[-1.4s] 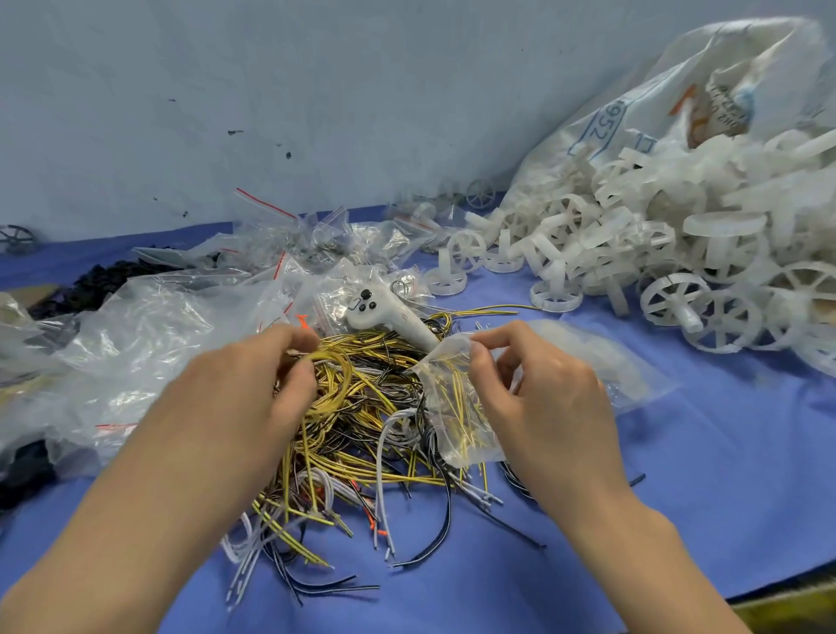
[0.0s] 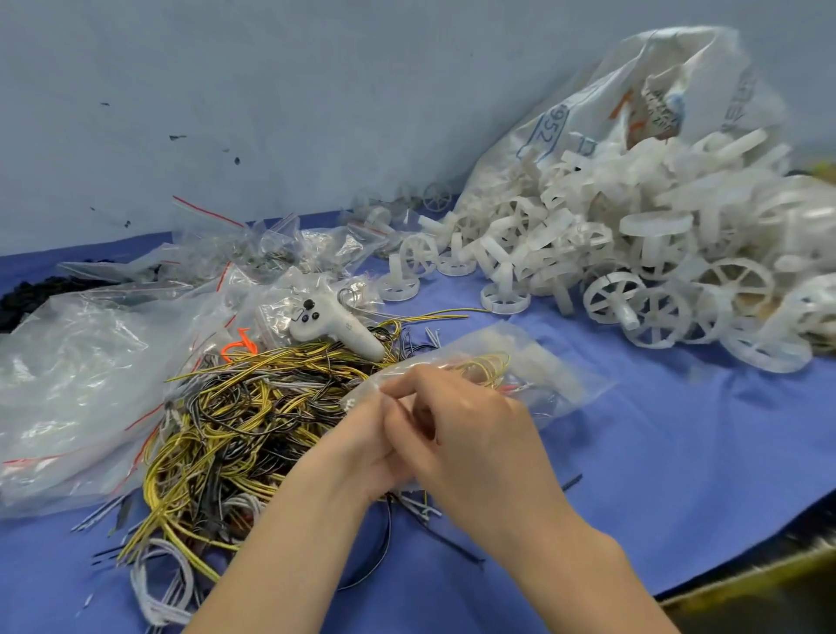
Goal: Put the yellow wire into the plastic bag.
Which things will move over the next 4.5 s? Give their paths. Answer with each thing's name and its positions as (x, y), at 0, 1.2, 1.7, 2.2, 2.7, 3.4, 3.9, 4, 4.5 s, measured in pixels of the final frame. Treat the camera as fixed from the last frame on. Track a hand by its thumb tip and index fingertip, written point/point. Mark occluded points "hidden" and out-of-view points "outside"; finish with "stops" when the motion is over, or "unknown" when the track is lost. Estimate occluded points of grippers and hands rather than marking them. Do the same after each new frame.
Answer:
clear zip bag of parts: (509, 376) (490, 375) (451, 394) (435, 404) (427, 399) (422, 400) (432, 390) (432, 389) (455, 378)
small zip bag with red stripe: hidden hidden hidden (220, 262) (229, 271) (198, 192) (234, 274) (250, 280) (363, 340)
coiled yellow wire: (481, 371) hidden hidden hidden (469, 397) hidden hidden hidden hidden
left hand: (467, 389)/(458, 418) (379, 419)/(421, 384) (275, 354)/(308, 316) (226, 268)/(238, 258) (232, 292)/(222, 302) (123, 109)/(149, 126) (175, 253)/(211, 256) (208, 262)/(227, 264) (357, 343)/(389, 326)
right hand: (384, 404)/(385, 400) (381, 373)/(383, 374) (389, 331)/(394, 343) (384, 346)/(394, 365) (391, 331)/(403, 350) (392, 340)/(385, 353) (422, 323)/(400, 320) (427, 318)/(407, 315) (454, 297)/(437, 286)

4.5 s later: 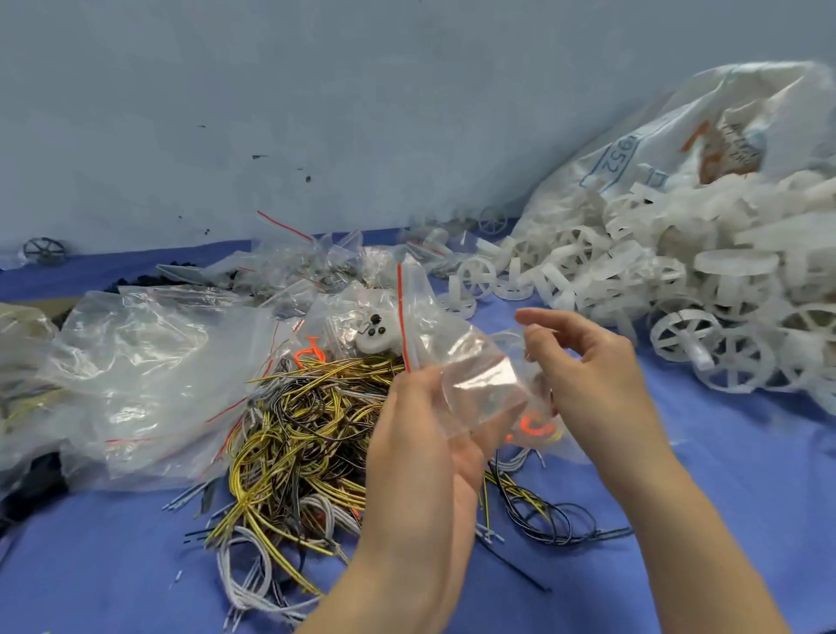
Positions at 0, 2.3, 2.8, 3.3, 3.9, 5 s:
clear zip bag of parts: (529, 405) (571, 415) (584, 421) (593, 429) (558, 441) (544, 438)
small round black part: hidden hidden hidden hidden (11, 485) (31, 479)
right hand: (532, 326)/(516, 314) (441, 430)/(400, 392) (442, 419)/(399, 400) (459, 396)/(438, 393) (415, 419)/(414, 417) (425, 415)/(415, 414)

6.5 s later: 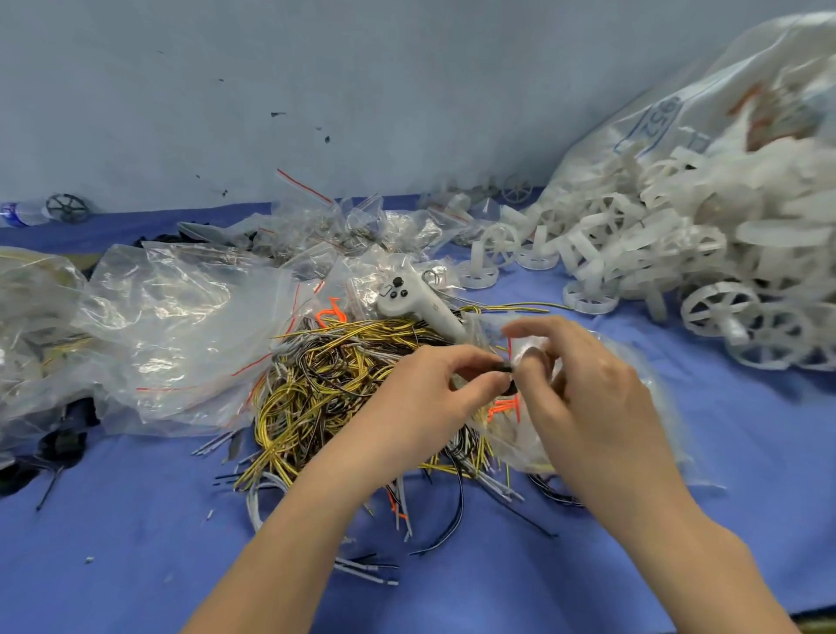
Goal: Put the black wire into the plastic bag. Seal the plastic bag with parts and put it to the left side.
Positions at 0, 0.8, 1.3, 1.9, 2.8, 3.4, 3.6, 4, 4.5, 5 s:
clear zip bag of parts: (575, 412) (620, 395) (605, 394) (594, 389) (600, 278) (556, 334) (525, 353) (502, 350) stops
coiled yellow wire: hidden hidden hidden hidden (632, 339) (554, 387) (516, 406) (501, 400) stops
small round black part: (504, 379) hidden hidden hidden (631, 287) (653, 354) (598, 375) (566, 366) stops
left hand: (508, 374)/(517, 368) (489, 368)/(501, 381) (494, 351)/(543, 356) (452, 341)/(499, 332) (500, 177)/(483, 187) (483, 194)/(461, 206) (458, 220)/(436, 238) (421, 234)/(423, 233) stops
right hand: (527, 356)/(501, 335) (515, 359)/(486, 334) (526, 341)/(503, 320) (521, 337)/(496, 324) (733, 224)/(727, 224) (726, 206)/(758, 177) (662, 226)/(655, 199) (621, 238)/(588, 240) (626, 225)/(595, 233) (623, 223)/(599, 233)

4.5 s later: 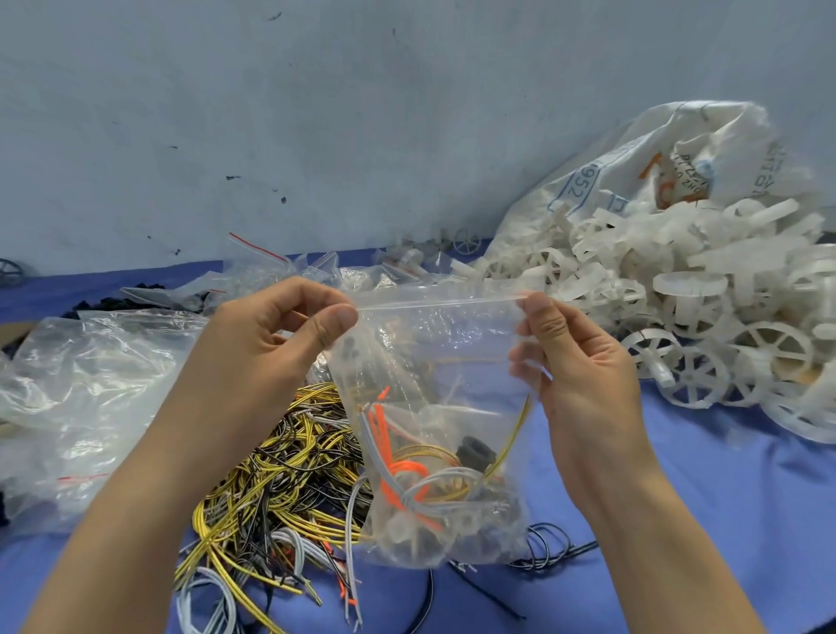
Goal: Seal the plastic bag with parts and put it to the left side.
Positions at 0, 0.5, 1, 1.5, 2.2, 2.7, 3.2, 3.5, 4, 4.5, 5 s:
left hand: (350, 313)/(355, 312) (347, 314)/(352, 313) (350, 314)/(354, 312) (353, 313)/(360, 311) (357, 314)/(363, 311) (354, 315)/(363, 313) (362, 314)/(369, 304) (360, 314)/(367, 304) (363, 313)/(370, 305) (368, 314)/(376, 314) (437, 338)/(433, 312)
right hand: (535, 300)/(514, 304) (534, 297)/(516, 304) (536, 299)/(519, 304) (522, 302)/(507, 315) (510, 302)/(490, 318) (510, 303)/(499, 324) (495, 314)/(483, 330) (495, 311)/(484, 330) (499, 309)/(482, 327) (480, 317)/(481, 342) (469, 327)/(456, 328)

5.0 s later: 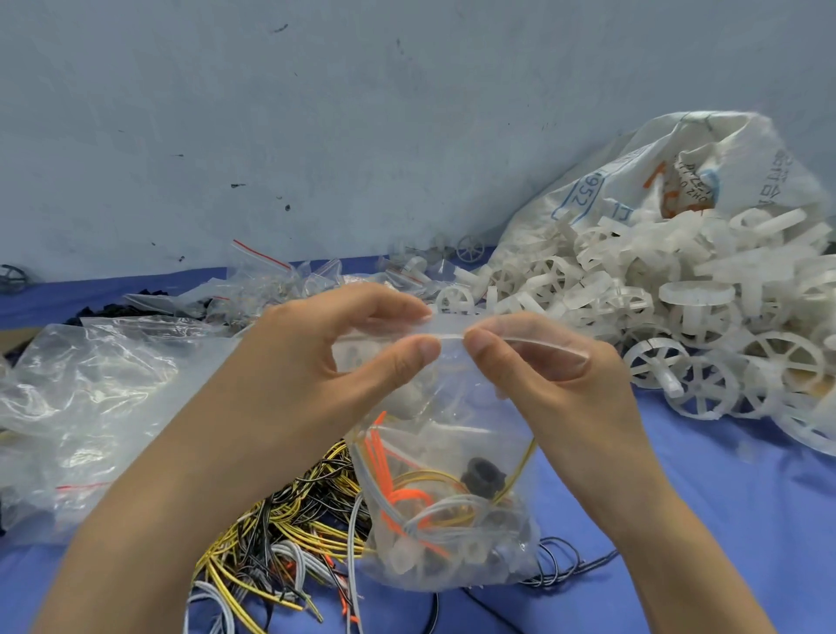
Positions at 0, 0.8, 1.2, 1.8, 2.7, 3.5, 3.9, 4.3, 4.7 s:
clear zip bag of parts: (447, 451) (444, 457) (448, 453) (424, 450) (417, 466) (426, 468) stops
coiled yellow wire: (444, 495) (442, 504) (444, 500) (427, 489) (420, 502) (425, 506) (427, 508) (428, 512) (425, 516)
small round black part: (483, 477) (483, 484) (485, 481) (467, 468) hidden (476, 484) (476, 487) stops
left hand: (446, 350)/(441, 323) (447, 338)/(448, 357) (446, 319)/(439, 333) (305, 353)/(328, 359) (338, 356)/(351, 362) (358, 362)/(368, 368) (381, 359)/(391, 360) (373, 358)/(386, 365) (391, 357)/(397, 382)
right hand: (479, 339)/(465, 339) (458, 357)/(451, 344) (472, 343)/(459, 336) (435, 315)/(440, 265) (383, 335)/(386, 338) (409, 331)/(417, 343) (404, 333)/(408, 339) (447, 313)/(459, 345) (439, 316)/(453, 348)

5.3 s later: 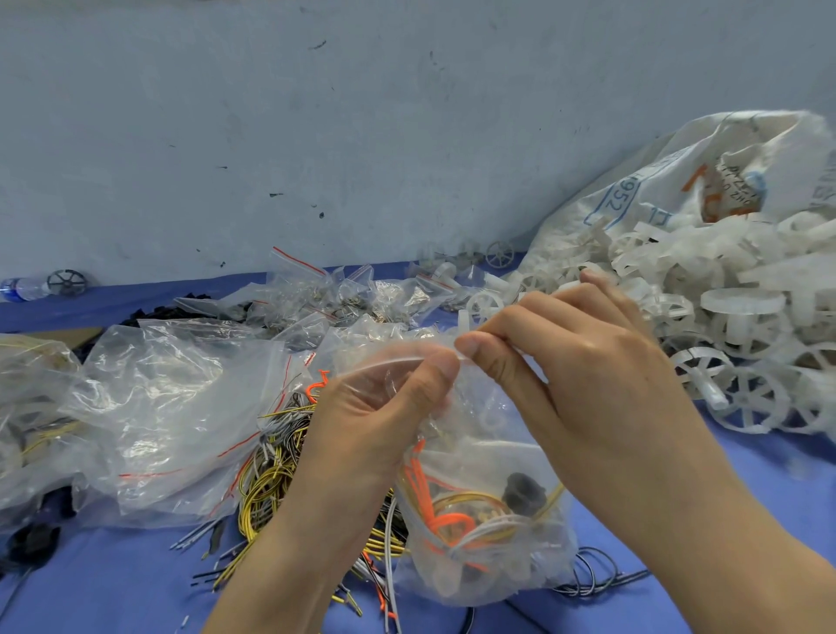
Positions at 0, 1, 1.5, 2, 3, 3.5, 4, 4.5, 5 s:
clear zip bag of parts: (477, 471) (474, 467) (476, 467) (483, 463) (483, 455) (483, 463) (478, 462) (471, 462) (456, 455)
coiled yellow wire: (473, 512) (468, 514) (470, 514) (472, 510) (477, 507) (480, 505) (478, 504) (468, 502) (449, 493)
small round black part: (524, 493) (519, 493) (521, 493) (523, 487) (528, 488) (524, 485) (520, 483) (517, 480) (498, 473)
left hand: (455, 353)/(456, 395) (448, 355)/(457, 370) (448, 356)/(456, 371) (444, 351)/(456, 354) (381, 346)/(396, 350) (429, 341)/(429, 357) (408, 338)/(410, 359) (355, 339)/(365, 351) (326, 337)/(337, 343)
right hand: (479, 325)/(490, 352) (480, 346)/(477, 353) (484, 343)/(500, 343) (534, 324)/(557, 328) (487, 338)/(502, 287) (444, 340)/(458, 350) (444, 344)/(467, 355) (500, 341)/(519, 348) (547, 333)/(573, 345)

